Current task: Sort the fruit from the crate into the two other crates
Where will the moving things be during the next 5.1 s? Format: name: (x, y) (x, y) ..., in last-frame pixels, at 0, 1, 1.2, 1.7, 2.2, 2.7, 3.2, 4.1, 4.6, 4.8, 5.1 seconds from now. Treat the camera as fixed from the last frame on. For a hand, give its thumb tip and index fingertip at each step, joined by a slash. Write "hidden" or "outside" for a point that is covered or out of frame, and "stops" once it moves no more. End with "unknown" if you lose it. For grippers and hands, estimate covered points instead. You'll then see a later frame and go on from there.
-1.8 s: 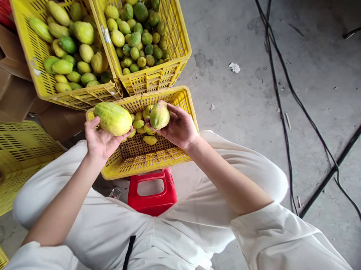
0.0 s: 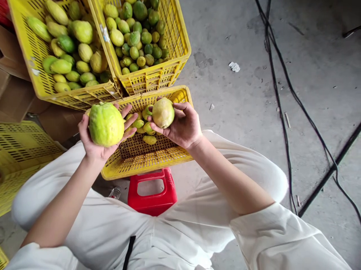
large ridged yellow-green lemon: (106, 124) (115, 128) (116, 128) (119, 124) (119, 127) (116, 126) (123, 126) (116, 131) (121, 126) (117, 127) (118, 128)
green lemon with a pale side: (163, 113) (169, 119) (171, 117) (172, 109) (173, 107) (175, 106) (175, 113) (175, 121) (166, 118) (171, 119) (173, 117)
left hand: (88, 109)/(117, 106) (97, 112)/(114, 111) (99, 110)/(115, 111) (100, 110)/(113, 110) (104, 110)/(129, 116) (101, 116)/(116, 112) (105, 112)/(121, 111) (99, 118)/(120, 116) (100, 109)/(116, 111) (102, 115)/(117, 113) (105, 119)/(117, 113)
right hand: (170, 99)/(158, 99) (166, 101)/(157, 105) (167, 101)/(160, 105) (176, 96)/(161, 98) (172, 95)/(162, 99) (179, 86)/(164, 94) (172, 97)/(165, 103) (168, 102)/(167, 108) (167, 104)/(163, 104) (164, 101)/(159, 107) (168, 95)/(160, 104)

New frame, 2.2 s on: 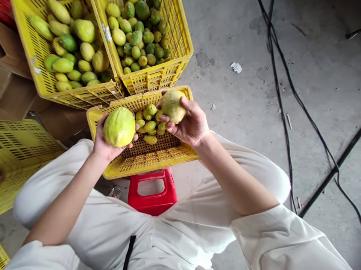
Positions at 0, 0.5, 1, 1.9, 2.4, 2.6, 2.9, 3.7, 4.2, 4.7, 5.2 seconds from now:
large ridged yellow-green lemon: (120, 127) (117, 125) (124, 125) (116, 130) (121, 125) (118, 127) (118, 127) (121, 135) (123, 128) (48, 64) (64, 74)
green lemon with a pale side: (174, 106) (176, 106) (177, 112) (176, 121) (167, 118) (172, 119) (174, 117) (161, 124) (160, 117) stops
left hand: (106, 109)/(130, 116) (104, 115)/(118, 111) (107, 111)/(123, 110) (102, 117)/(122, 115) (102, 108)/(118, 110) (105, 114)/(119, 113) (107, 118)/(119, 113) (101, 115)/(119, 121) (105, 116)/(108, 115) outside/(11, 60) outside
right hand: (175, 95)/(165, 99) (182, 85)/(167, 94) (175, 97)/(167, 103) (171, 101)/(169, 108) (170, 104)/(166, 103) (166, 100)/(161, 107) (170, 95)/(162, 103) (160, 112)/(159, 111) (177, 88)/(159, 83) (188, 91)/(172, 86) (159, 126)/(157, 125)

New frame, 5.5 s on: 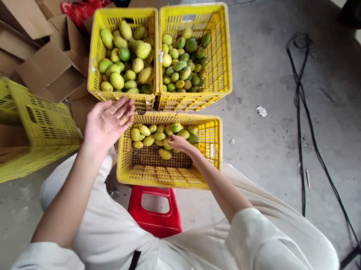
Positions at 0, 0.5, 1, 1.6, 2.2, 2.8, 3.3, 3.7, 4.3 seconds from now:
plump yellow lemon with a green side: (164, 154) (164, 154) (164, 154) (164, 154) (164, 154) (156, 157) (151, 148) (162, 150) (170, 140)
yellow-green lemon with a dark spot: hidden hidden hidden hidden hidden (167, 153) (187, 143) (199, 147) (201, 140)
left hand: (110, 99)/(120, 95) (104, 114)/(106, 112) (114, 114)/(116, 112) (143, 140)/(138, 129) (151, 162)/(151, 152) (159, 162)/(155, 155) (155, 147)/(151, 141) (160, 141)/(159, 135) (159, 125)/(169, 121)
right hand: (169, 143)/(167, 143) (146, 150)/(143, 148) (152, 163)/(149, 161) (170, 161)/(166, 152) (175, 167)/(178, 166) (164, 157)/(166, 149) (181, 134)/(182, 137) (201, 138)/(194, 136) (214, 133)/(201, 124)

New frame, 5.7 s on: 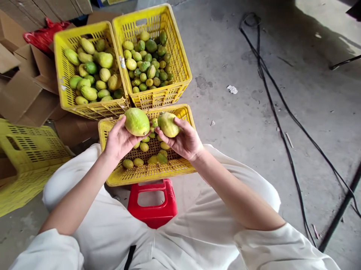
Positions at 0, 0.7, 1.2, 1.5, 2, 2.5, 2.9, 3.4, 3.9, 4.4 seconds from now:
plump yellow lemon with a green side: (136, 121) (130, 125) (137, 123) (137, 127) (135, 127) (136, 125) (131, 124) (124, 120) (123, 119) (129, 117)
yellow-green lemon with a dark spot: (169, 124) (168, 124) (163, 126) (164, 125) (165, 123) (168, 117) (166, 117) (163, 118) (160, 125) (160, 119)
left hand: (126, 114)/(135, 114) (122, 111)/(134, 115) (125, 114)/(132, 113) (123, 116)/(135, 117) (128, 115)/(137, 117) (128, 115)/(133, 115) (121, 117)/(132, 113) (112, 111)/(125, 109) (111, 108)/(124, 107) (117, 114)/(128, 107)
right hand: (169, 117)/(165, 115) (168, 116)/(164, 116) (164, 121)/(164, 117) (167, 116)/(163, 117) (165, 115)/(163, 114) (170, 110)/(166, 109) (172, 113)/(162, 108) (170, 110)/(164, 108) (157, 125)/(156, 117) (166, 112)/(158, 110)

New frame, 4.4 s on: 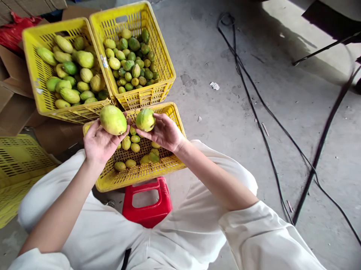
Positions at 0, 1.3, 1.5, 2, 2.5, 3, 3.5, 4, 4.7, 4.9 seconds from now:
plump yellow lemon with a green side: (113, 120) (124, 126) (120, 124) (120, 125) (118, 126) (121, 128) (114, 125) (117, 127) (116, 125) (112, 130)
yellow-green lemon with a dark spot: (145, 120) (154, 115) (158, 114) (152, 113) (160, 117) (157, 115) (154, 115) (154, 112) (152, 113) (158, 119)
left hand: (100, 118)/(111, 110) (110, 123)/(116, 116) (106, 117)/(116, 115) (104, 117)/(116, 115) (104, 117)/(117, 116) (113, 121)/(119, 117) (103, 113)/(113, 115) (106, 121)/(117, 116) (103, 117)/(114, 115) (100, 114)/(114, 117)
right hand: (150, 113)/(143, 112) (160, 105)/(148, 105) (163, 102)/(154, 105) (161, 107)/(153, 100) (163, 103)/(156, 102) (156, 104)/(146, 99) (160, 99)/(142, 102) (164, 101)/(150, 99) (162, 101)/(147, 99) (163, 99)/(151, 102)

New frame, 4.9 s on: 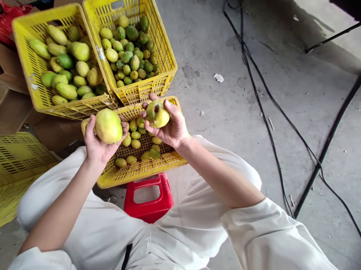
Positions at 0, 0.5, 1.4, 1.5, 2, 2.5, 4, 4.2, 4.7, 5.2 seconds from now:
plump yellow lemon with a green side: (108, 126) (113, 121) (110, 127) (111, 125) (106, 128) (105, 130) (111, 132) (109, 137) (114, 150) outside
yellow-green lemon with a dark spot: (158, 113) (147, 110) (155, 114) (154, 112) (160, 114) (153, 111) (156, 131) (159, 132) (163, 141) (163, 141)
left hand: (95, 110)/(110, 113) (101, 117)/(108, 111) (93, 113)/(110, 111) (87, 112)/(108, 109) (87, 109)/(105, 111) (89, 111)/(105, 112) (103, 120)/(108, 123) (102, 126)/(106, 129) (108, 138)/(112, 139) unknown
right hand: (163, 91)/(150, 95) (153, 100)/(147, 99) (155, 95)/(147, 102) (157, 95)/(146, 99) (157, 96)/(147, 100) (153, 101)/(143, 101) (149, 126)/(152, 127) (153, 118)/(154, 121) (164, 151)/(163, 147) (181, 178)/(175, 170)

